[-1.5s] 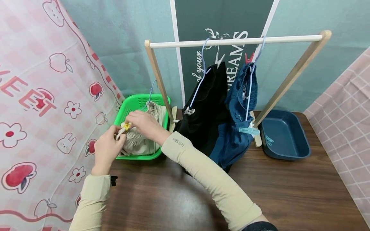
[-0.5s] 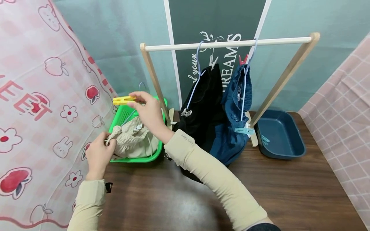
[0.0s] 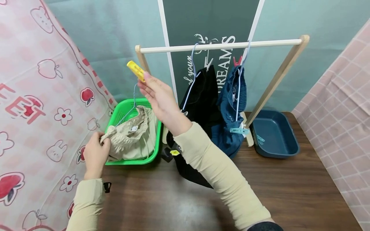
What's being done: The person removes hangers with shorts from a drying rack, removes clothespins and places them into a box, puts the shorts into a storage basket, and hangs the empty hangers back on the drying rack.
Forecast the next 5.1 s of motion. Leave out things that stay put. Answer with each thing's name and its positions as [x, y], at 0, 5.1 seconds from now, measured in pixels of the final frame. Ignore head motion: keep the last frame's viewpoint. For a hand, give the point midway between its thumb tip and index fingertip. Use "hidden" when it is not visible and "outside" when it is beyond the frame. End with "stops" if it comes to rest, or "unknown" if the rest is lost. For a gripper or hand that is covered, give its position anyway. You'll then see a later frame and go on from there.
yellow clothespin: [136, 71] [258, 133]
left hand: [105, 138] [120, 138]

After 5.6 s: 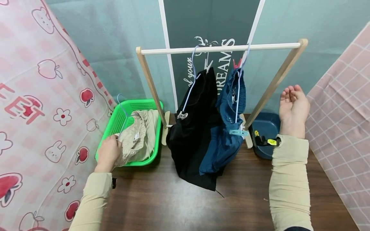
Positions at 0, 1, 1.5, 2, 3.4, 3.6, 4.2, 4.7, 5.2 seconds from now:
beige shorts: [136, 137] [133, 130] [131, 132] [131, 136] [129, 140] stops
light blue wire hanger: [127, 118] [112, 109] [111, 111] [121, 114] [136, 118] [137, 117] stops
left hand: [118, 140] [103, 139] [102, 140] [110, 141] [117, 149] [114, 154] [108, 147] [111, 144] [106, 151]
right hand: [301, 86] [195, 77] [150, 103] [147, 108] [134, 121] [135, 120] [131, 117] [126, 126] [129, 124]

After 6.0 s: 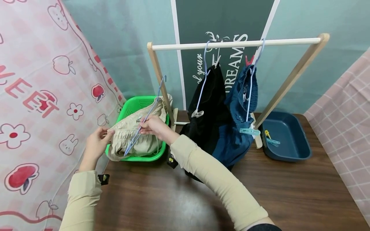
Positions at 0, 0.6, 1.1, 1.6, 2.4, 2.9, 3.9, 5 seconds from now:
light blue wire hanger: [149, 116] [151, 116] [152, 116] [152, 118] [156, 118] [159, 125] [182, 139] [243, 111]
left hand: [113, 131] [121, 127] [125, 133] [122, 135] [121, 137] [116, 138] [110, 148] [111, 150]
right hand: [142, 124] [144, 128] [147, 128] [147, 129] [151, 129] [158, 140] [187, 158] [262, 155]

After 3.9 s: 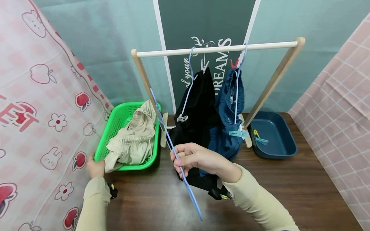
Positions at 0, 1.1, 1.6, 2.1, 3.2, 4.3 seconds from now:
light blue wire hanger: [171, 144] [228, 113] hidden hidden [273, 98] [271, 99]
right hand: [176, 163] [248, 157] unknown

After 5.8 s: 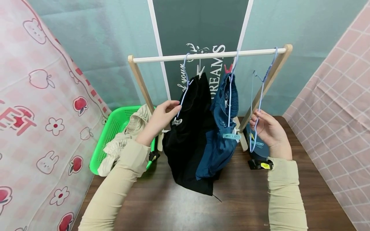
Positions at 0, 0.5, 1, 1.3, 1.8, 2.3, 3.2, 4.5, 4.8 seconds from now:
black shorts clipped to a blue hanger: [190, 133] [190, 133] [189, 133] [188, 133] [184, 130] [175, 126] [156, 123] [134, 118] [107, 108]
left hand: [183, 104] [189, 107] [187, 106] [184, 106] [175, 104] [158, 100] [132, 98] [71, 108] [34, 108]
right hand: [262, 113] [262, 113] [261, 112] [261, 112] [263, 110] [276, 102] [282, 77] [274, 74] [274, 74]

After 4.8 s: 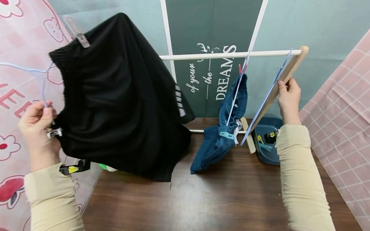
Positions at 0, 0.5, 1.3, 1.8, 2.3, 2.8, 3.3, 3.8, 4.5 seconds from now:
black shorts clipped to a blue hanger: [119, 106] [89, 111] [70, 97] [87, 106] [111, 110] [115, 121] [121, 130] [124, 131] [128, 131]
left hand: [51, 104] [22, 105] [11, 100] [50, 102] [75, 110] [84, 122] [97, 130] [105, 132] [113, 130]
right hand: [287, 76] [286, 76] [287, 76] [286, 77] [286, 77] [287, 76] [287, 76] [286, 76] [301, 74]

